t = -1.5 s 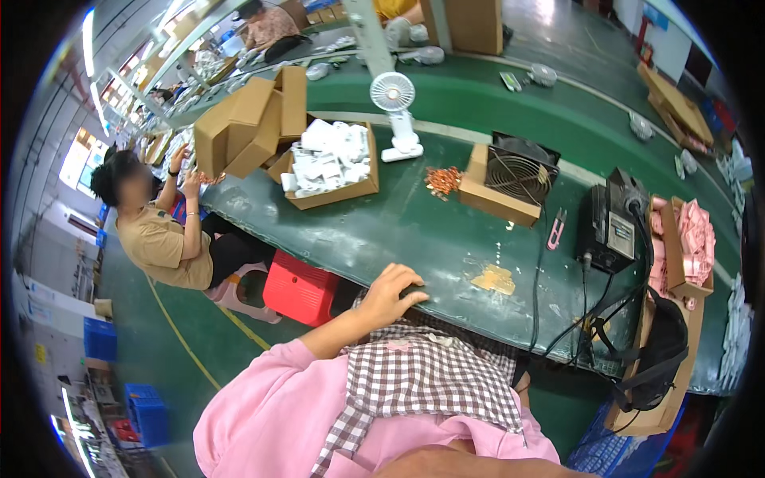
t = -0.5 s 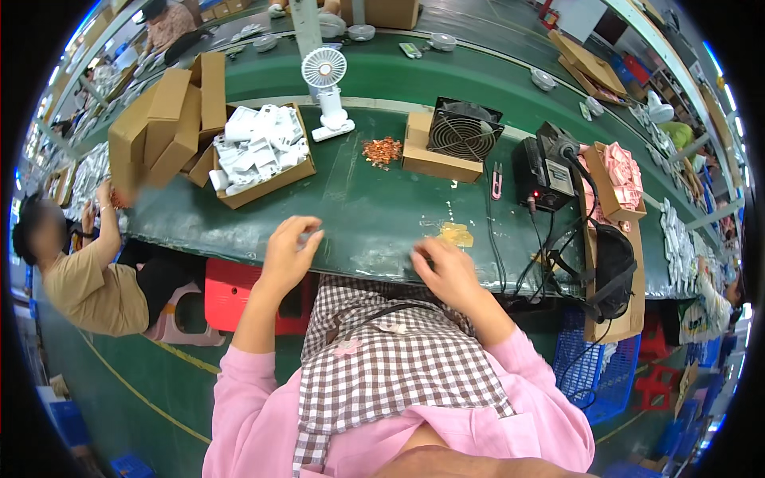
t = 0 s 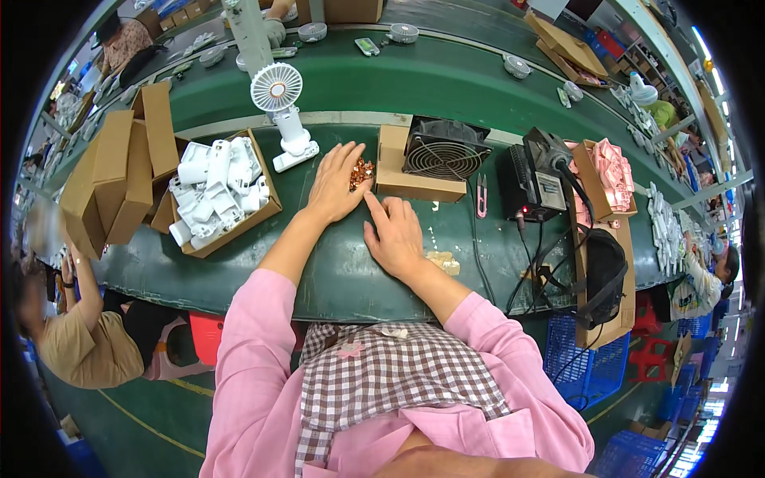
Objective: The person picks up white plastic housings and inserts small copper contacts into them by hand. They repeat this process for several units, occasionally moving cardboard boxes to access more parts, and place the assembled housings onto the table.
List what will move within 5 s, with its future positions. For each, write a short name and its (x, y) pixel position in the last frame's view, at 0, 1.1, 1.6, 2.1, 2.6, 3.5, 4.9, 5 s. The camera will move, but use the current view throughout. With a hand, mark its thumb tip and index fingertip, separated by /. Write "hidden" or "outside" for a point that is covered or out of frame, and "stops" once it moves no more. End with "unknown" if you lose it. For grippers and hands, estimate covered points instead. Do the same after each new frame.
white plastic housing: hidden hidden hidden (220, 162) (187, 145) (372, 241) stops
pile of small copper contacts: (360, 173) (351, 202) (344, 201) stops
left hand: (364, 182)/(358, 148) (343, 222)/(347, 188) (194, 198)/(186, 181) (233, 161)/(220, 154) (191, 159)/(186, 146) (375, 234)/(377, 223) (375, 236)/(381, 232) (374, 237)/(381, 230)
right hand: (369, 224)/(370, 190) (379, 212)/(375, 198) (380, 209)/(386, 207) (379, 225)/(385, 225) (391, 228)/(392, 228) (382, 229)/(389, 219) (381, 234)/(384, 224) (381, 235)/(384, 224)

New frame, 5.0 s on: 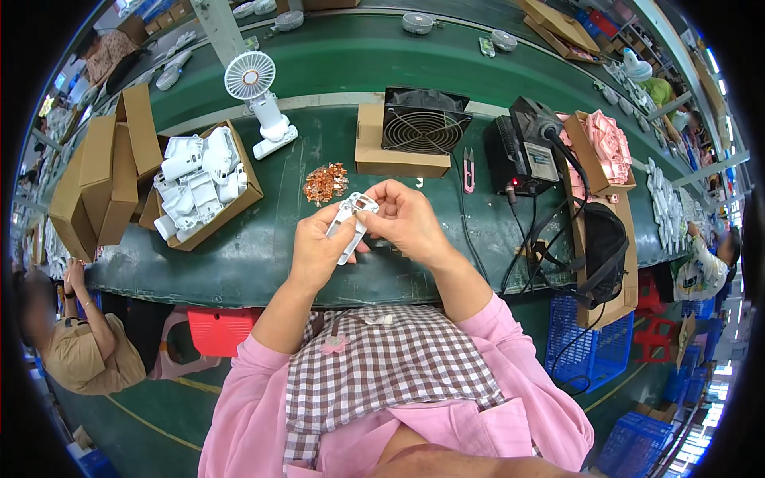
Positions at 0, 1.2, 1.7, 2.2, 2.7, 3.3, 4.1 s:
white plastic housing: (349, 226) (297, 241) (265, 248) stops
white plastic housing: hidden hidden hidden hidden (182, 154) (321, 227) (336, 227)
left hand: (354, 217)/(362, 210) (305, 245)/(295, 227) (206, 190)/(196, 169) (229, 177)/(221, 151) (172, 163)/(167, 147) (319, 217)/(329, 209) (340, 226)/(345, 209)
right hand: (361, 214)/(364, 203) (368, 216)/(369, 212) (352, 191)/(354, 188) (378, 211)/(372, 206) (377, 210)/(377, 207) (370, 203)/(371, 202) (341, 217)/(353, 207)

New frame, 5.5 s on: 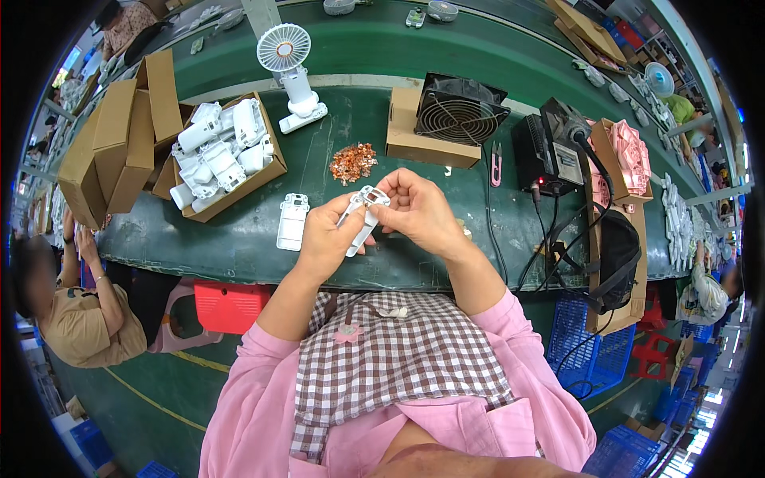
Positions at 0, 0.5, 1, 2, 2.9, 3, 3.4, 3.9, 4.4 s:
white plastic housing: (361, 219) (359, 220) (353, 220) (282, 212) stops
white plastic housing: hidden hidden hidden hidden (283, 205) (302, 211) (332, 219) (341, 213) (344, 213)
left hand: (362, 208)/(373, 200) (365, 210)/(374, 202) (359, 212)/(366, 202) (228, 166)/(204, 144) (273, 204)/(282, 198) (292, 216)/(307, 192) (328, 213)/(336, 203) (345, 202)/(343, 198) (347, 207)/(345, 192)
right hand: (371, 207)/(378, 196) (371, 207)/(376, 198) (363, 210)/(368, 198) (360, 185)/(363, 182) (372, 185)/(377, 183) (368, 186)/(373, 183) (380, 186)/(381, 184) (351, 199)/(356, 194) (353, 199)/(361, 188)

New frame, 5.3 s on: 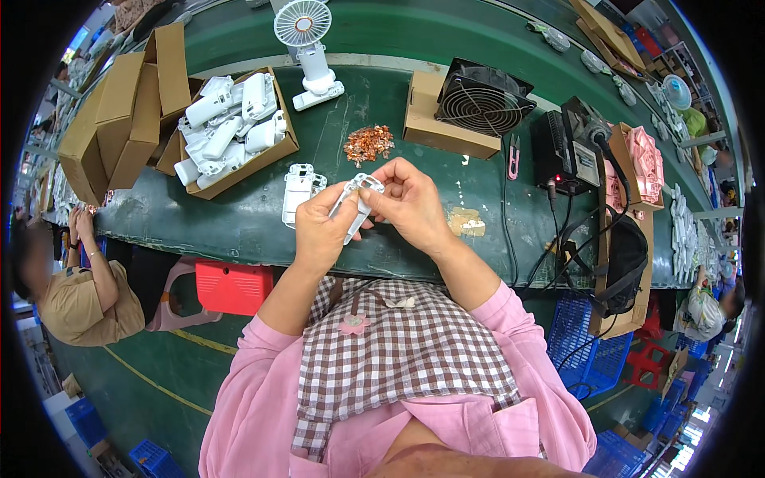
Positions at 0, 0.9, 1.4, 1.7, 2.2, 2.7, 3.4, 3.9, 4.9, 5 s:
white plastic housing: (355, 206) (347, 205) (348, 206) (345, 206) (300, 195) (310, 176) stops
white plastic housing: hidden hidden hidden hidden hidden hidden hidden hidden (176, 186) (210, 194)
small cardboard box of white housings: hidden hidden hidden hidden hidden hidden (97, 271) (195, 240) stops
left hand: (356, 193)/(365, 185) (353, 197)/(362, 186) (353, 196)/(360, 191) (349, 195)/(356, 188) (293, 189)/(280, 171) (307, 182)/(293, 165) (229, 201)/(229, 193) (176, 197)/(165, 186) (172, 220)/(157, 205) (175, 228)/(186, 211)
right hand: (366, 191)/(372, 183) (360, 193)/(366, 181) (359, 194)/(365, 183) (355, 193)/(362, 183) (324, 219)/(330, 189) (321, 194)/(322, 177) (353, 204)/(351, 178) (390, 167)/(394, 148) (390, 159)/(401, 156) (394, 159)/(404, 158)

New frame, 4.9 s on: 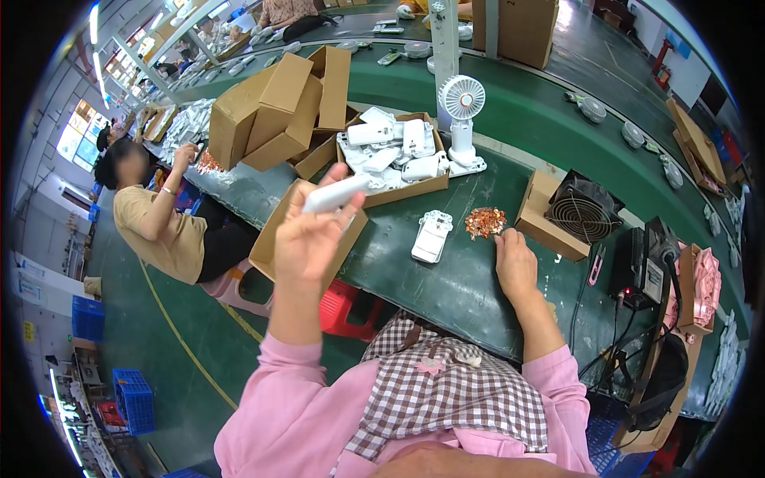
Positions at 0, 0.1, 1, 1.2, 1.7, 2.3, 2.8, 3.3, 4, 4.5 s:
white plastic housing: (336, 194) (364, 213) (492, 286) (484, 252) (472, 290) (475, 295) (473, 296) (473, 292) (475, 299) (474, 303)
left hand: (323, 218)/(312, 199) (323, 225)/(338, 217) (495, 287)/(503, 270) (489, 249)/(494, 233) (481, 287)/(486, 277) (481, 292)/(485, 282) (483, 291)/(489, 283) (476, 291)/(484, 283) (477, 299)/(489, 287) (482, 293)/(491, 290)
right hand: (497, 240)/(507, 240) (501, 241)/(509, 242) (527, 284)/(532, 282) (521, 285)/(527, 281) (525, 287)/(528, 287) (517, 289)/(520, 288) (490, 289)/(494, 284) (487, 287)/(499, 277) (484, 293)/(494, 292) (490, 290)/(495, 292)

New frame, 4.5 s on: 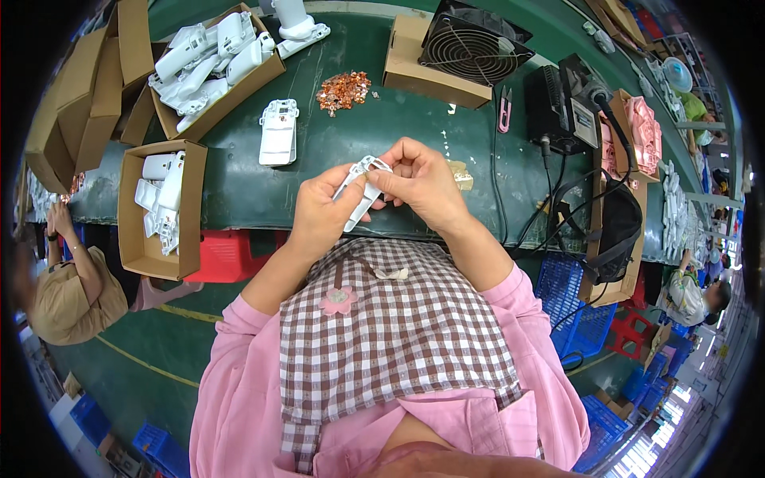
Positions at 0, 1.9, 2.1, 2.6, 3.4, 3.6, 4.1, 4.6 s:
white plastic housing: (360, 191) (336, 172) (317, 151) (279, 163) stops
white plastic housing: (182, 55) (182, 55) (182, 55) (182, 55) (209, 57) (215, 61) (264, 99) (320, 174)
left hand: (364, 176)/(376, 169) (289, 152)/(288, 143) (278, 134)/(250, 120) (232, 116)/(219, 106) (191, 75)/(199, 46) (197, 77)/(203, 54) (244, 103)/(260, 101) (318, 177)/(337, 142)
right hand: (372, 171)/(379, 170) (348, 150)/(349, 145) (323, 129)/(326, 121) (292, 139)/(298, 123) (360, 132)/(361, 121) (362, 122)/(364, 114) (351, 108)/(357, 99) (372, 125)/(376, 122)

